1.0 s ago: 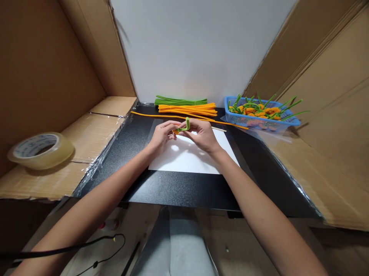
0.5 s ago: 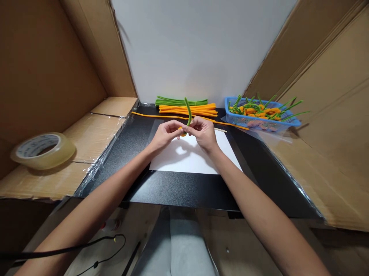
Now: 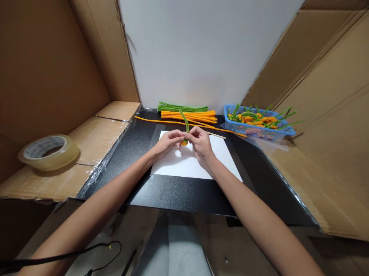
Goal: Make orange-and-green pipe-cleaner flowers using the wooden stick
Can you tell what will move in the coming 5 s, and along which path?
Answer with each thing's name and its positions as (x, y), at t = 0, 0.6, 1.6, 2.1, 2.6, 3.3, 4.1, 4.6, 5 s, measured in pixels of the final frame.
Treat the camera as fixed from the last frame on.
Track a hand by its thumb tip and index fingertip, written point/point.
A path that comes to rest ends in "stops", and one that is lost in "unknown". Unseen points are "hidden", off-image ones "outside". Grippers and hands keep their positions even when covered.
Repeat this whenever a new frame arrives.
orange pipe-cleaner flower with green stem: (187, 130) (186, 130) (187, 142) (186, 139) (189, 142) (185, 138) (189, 136) (192, 136) (191, 133)
left hand: (186, 139)/(185, 138) (186, 141)/(184, 139) (186, 144)/(183, 144) (186, 149)/(184, 150) (191, 152)/(187, 153) (185, 141)/(184, 135) (185, 140)/(185, 138) (185, 139)/(185, 134) (184, 136)/(181, 132)
right hand: (183, 131)/(191, 137) (181, 133)/(189, 138) (206, 118)/(204, 125) (185, 143)/(184, 140) (188, 138)/(189, 135) (187, 136)/(187, 135) (185, 140)/(187, 140) (186, 139)/(187, 138) (183, 134)/(184, 136)

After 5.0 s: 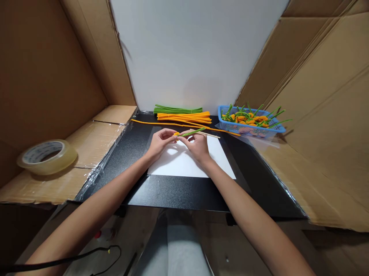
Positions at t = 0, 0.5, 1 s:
orange pipe-cleaner flower with green stem: (186, 134) (186, 132) (179, 130)

